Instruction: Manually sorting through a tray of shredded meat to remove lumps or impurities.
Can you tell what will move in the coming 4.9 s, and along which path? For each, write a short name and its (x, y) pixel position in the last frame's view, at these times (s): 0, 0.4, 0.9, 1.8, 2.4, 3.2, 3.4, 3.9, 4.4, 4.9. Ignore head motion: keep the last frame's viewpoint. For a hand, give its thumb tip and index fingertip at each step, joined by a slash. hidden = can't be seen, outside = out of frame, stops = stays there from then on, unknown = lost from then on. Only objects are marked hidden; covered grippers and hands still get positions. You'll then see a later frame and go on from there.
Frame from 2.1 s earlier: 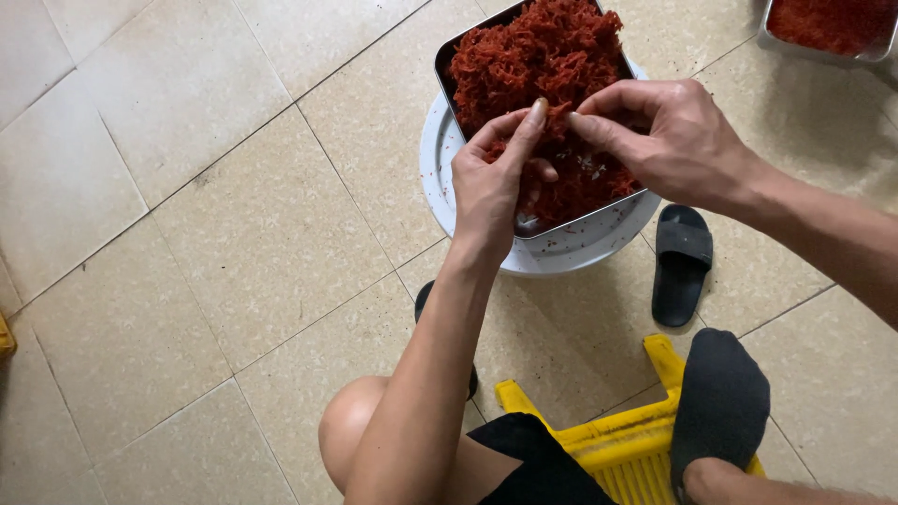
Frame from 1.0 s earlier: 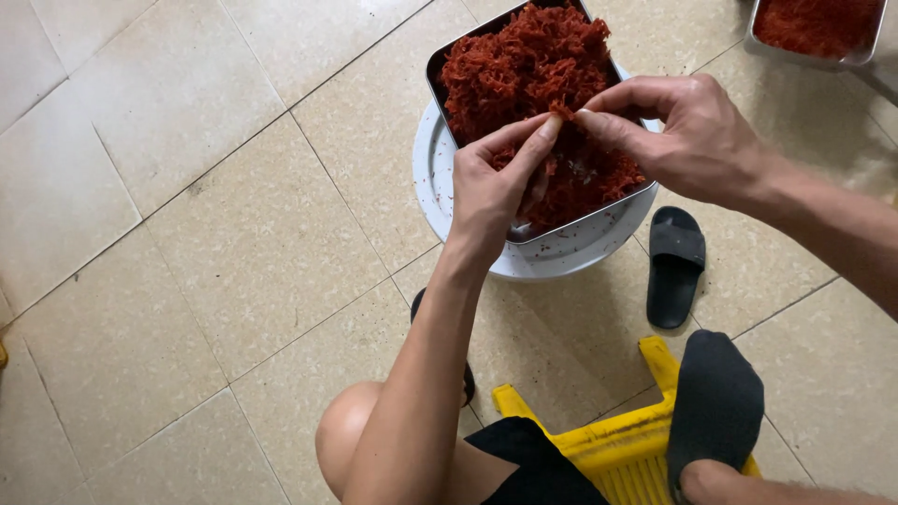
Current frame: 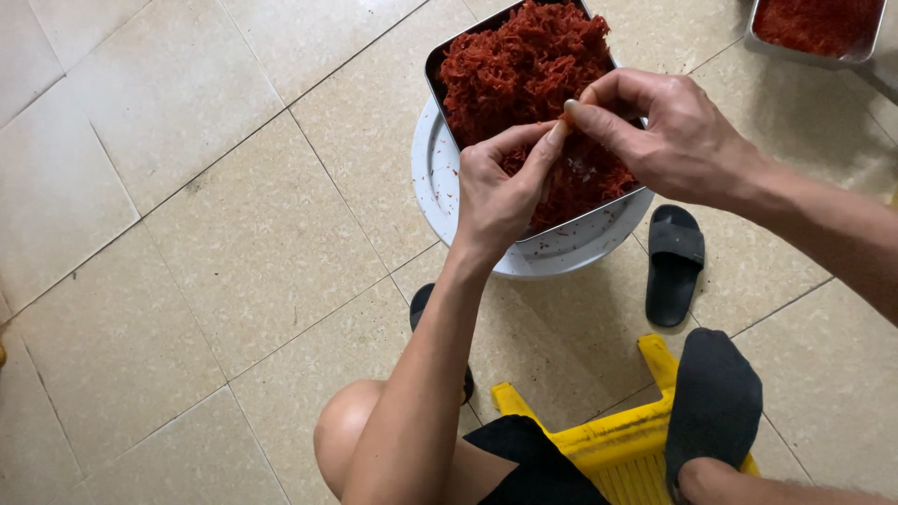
small clump of red shredded meat: (568, 121) (536, 115) (555, 114) (562, 121) (555, 113) (563, 113) (564, 111) (574, 108) (544, 114) (561, 119)
left hand: (558, 135)/(565, 127) (533, 124)/(536, 118) (545, 126)/(549, 109) (556, 135)/(560, 120) (542, 125)/(547, 110) (561, 129)/(562, 113) (562, 127)/(561, 110) (562, 129)/(563, 112) (539, 124)/(540, 113) (557, 133)/(561, 120)
right hand: (578, 122)/(575, 117) (615, 81)/(599, 88) (595, 99)/(580, 107) (583, 112)/(575, 104) (589, 123)/(579, 100) (578, 108)/(574, 112) (576, 110)/(573, 113) (591, 93)/(582, 105) (592, 99)/(583, 105) (573, 115)/(570, 113)

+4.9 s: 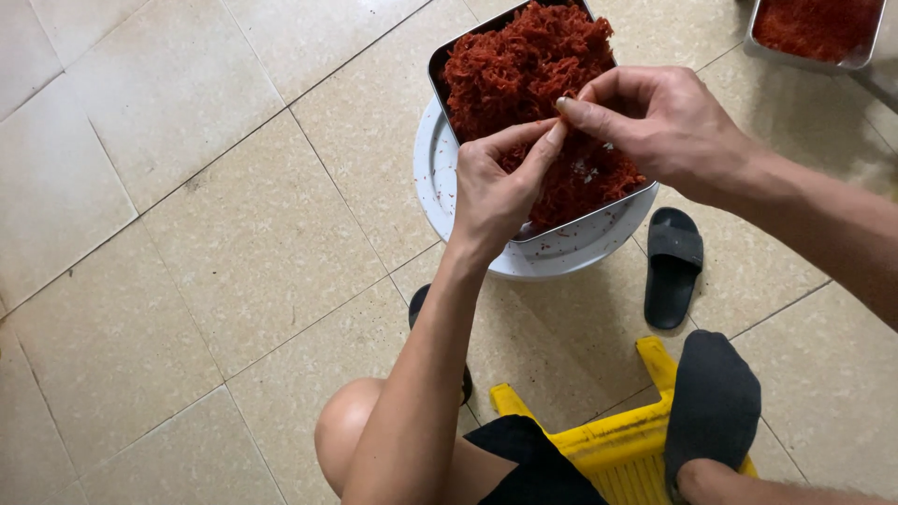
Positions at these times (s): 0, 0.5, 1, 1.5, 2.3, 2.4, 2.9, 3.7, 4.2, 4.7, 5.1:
small clump of red shredded meat: (563, 119) (572, 119) (573, 122) (544, 117) (569, 128) (568, 126) (589, 124) (559, 154) (561, 134) (560, 127) (565, 123)
left hand: (558, 134)/(563, 121) (561, 133)/(568, 120) (566, 137)/(571, 125) (540, 125)/(540, 115) (565, 136)/(566, 129) (564, 138)/(565, 128) (552, 136)/(550, 134) (550, 119)/(567, 147) (546, 120)/(552, 98) (539, 121)/(551, 108) (553, 123)/(561, 112)
right hand: (575, 116)/(571, 114) (586, 115)/(577, 115) (585, 120)/(577, 117) (591, 137)/(582, 130) (579, 126)/(579, 120) (578, 126)/(580, 125) (598, 108)/(588, 120) (578, 155)/(565, 128) (582, 136)/(569, 129) (590, 122)/(587, 109) (585, 128)/(582, 113)

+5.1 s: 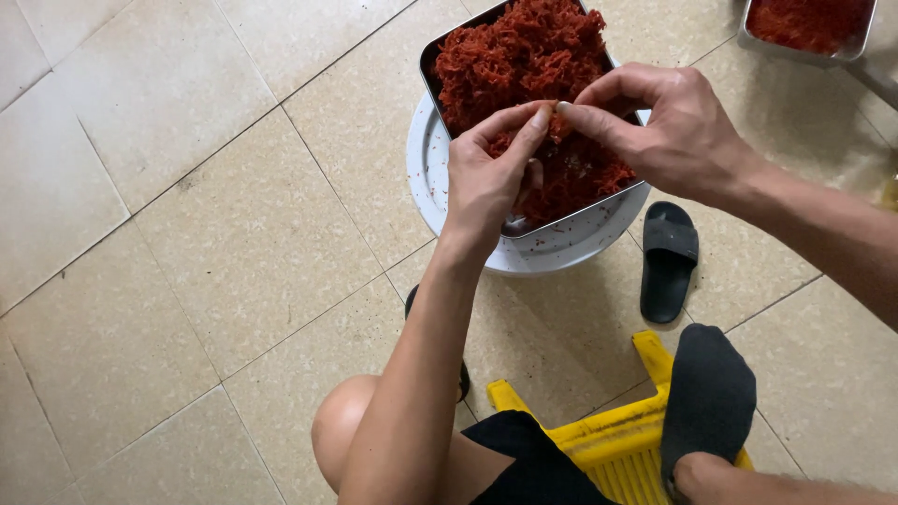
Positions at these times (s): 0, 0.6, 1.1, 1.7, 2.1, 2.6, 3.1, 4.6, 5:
small clump of red shredded meat: (556, 119) (541, 108) (554, 121) (559, 114) (564, 112) (556, 112) (568, 110) (558, 119) (552, 107)
left hand: (543, 119)/(551, 108) (519, 103)/(530, 90) (538, 116)/(550, 87) (546, 123)/(556, 107) (557, 129)/(559, 108) (545, 122)/(548, 108) (563, 128)/(564, 110) (545, 129)/(545, 114) (520, 123)/(518, 112)
right hand: (576, 123)/(573, 108) (585, 121)/(581, 106) (580, 112)/(577, 111) (597, 89)/(598, 96) (578, 110)/(572, 129) (584, 109)/(575, 123) (580, 110)/(570, 132) (575, 122)/(576, 110) (596, 94)/(601, 87)

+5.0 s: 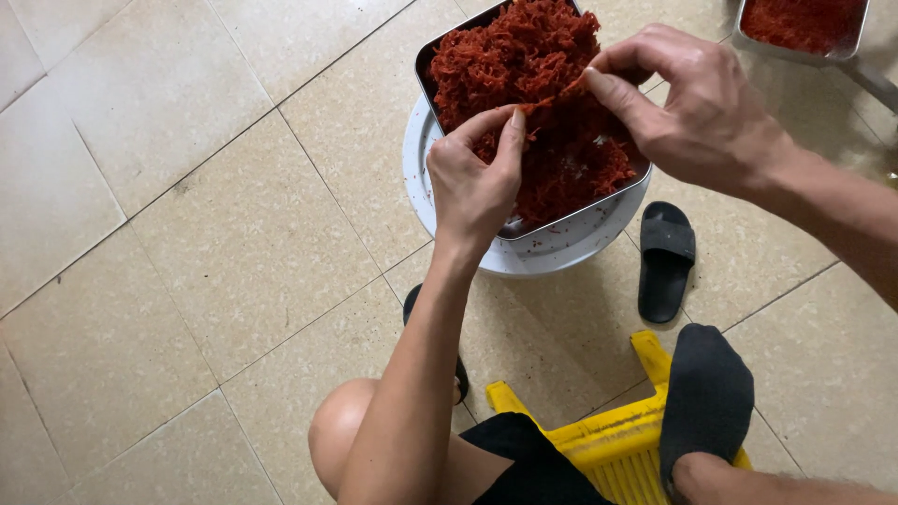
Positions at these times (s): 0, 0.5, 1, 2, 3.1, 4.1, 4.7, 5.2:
small clump of red shredded meat: (550, 101) (558, 113) (552, 113) (560, 110) (568, 120) (567, 121) (570, 120) (571, 114)
left hand: (518, 117)/(516, 106) (542, 122)/(558, 112) (537, 125)/(542, 78) (529, 114)/(538, 101) (566, 136)/(559, 82) (570, 143)/(549, 93) (563, 144)/(548, 92) (559, 146)/(552, 94)
right hand: (595, 88)/(600, 80) (586, 111)/(575, 94) (589, 121)/(592, 114) (602, 103)/(595, 93) (577, 119)/(576, 112) (578, 113)/(569, 108) (601, 78)/(594, 91) (595, 85)/(593, 90)

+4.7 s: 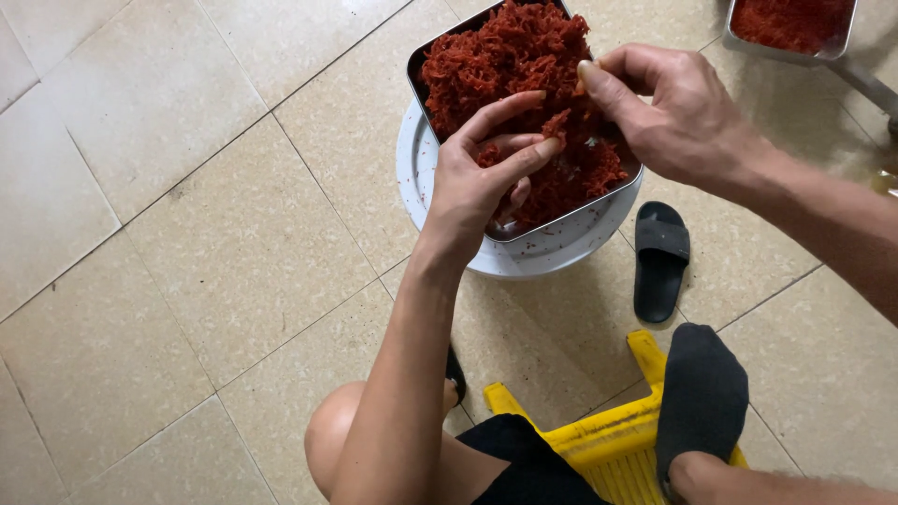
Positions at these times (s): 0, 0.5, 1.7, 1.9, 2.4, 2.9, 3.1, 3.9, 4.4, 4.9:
small clump of red shredded meat: (558, 125) (559, 119) (542, 121) (538, 118) (551, 122) (553, 119) (549, 126) (555, 167) (548, 145) (542, 141)
left hand: (552, 149)/(536, 98) (547, 151)/(540, 99) (523, 129)/(529, 121) (526, 128)/(533, 119) (537, 134)/(540, 128) (545, 135)/(545, 120) (540, 138)/(536, 124) (544, 177)/(537, 160) (537, 147)/(532, 144) (523, 147)/(530, 126)
right hand: (588, 84)/(582, 97) (582, 91)/(580, 95) (578, 122)/(571, 108) (573, 127)/(574, 113) (573, 134)/(563, 113) (578, 134)/(565, 119) (572, 136)/(564, 121) (577, 167)/(568, 143) (568, 153)/(558, 135) (579, 149)/(560, 131)

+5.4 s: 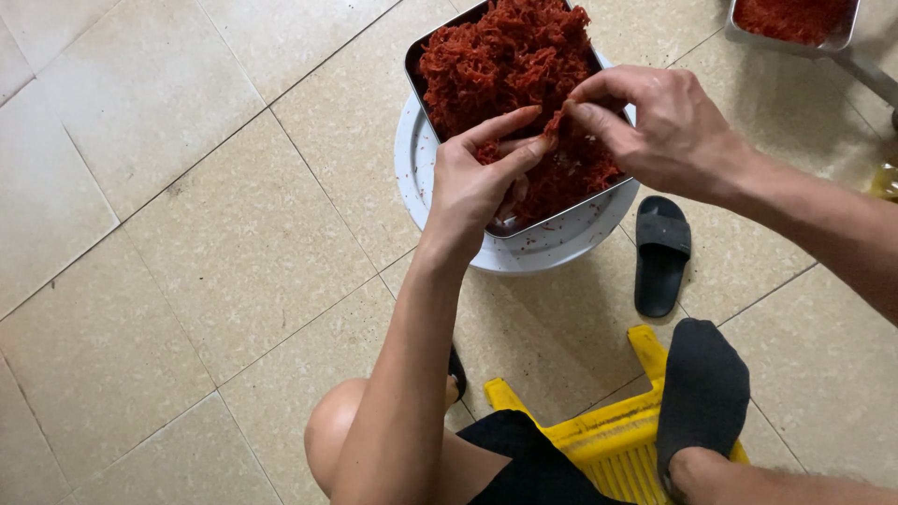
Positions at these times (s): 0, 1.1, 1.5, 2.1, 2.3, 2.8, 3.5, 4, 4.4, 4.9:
left hand: (540, 147)/(534, 109) (523, 123)/(529, 115) (544, 135)/(545, 130) (533, 133)/(547, 127) (542, 141)/(548, 119) (538, 138)/(535, 107) (531, 137)/(528, 105) (547, 134)/(546, 126) (526, 145)/(541, 126) (545, 128)/(541, 117)
right hand: (581, 115)/(574, 103) (586, 105)/(578, 92) (582, 113)/(572, 99) (567, 120)/(550, 104) (575, 107)/(569, 100) (583, 120)/(566, 101) (589, 109)/(589, 99) (571, 122)/(568, 110) stops

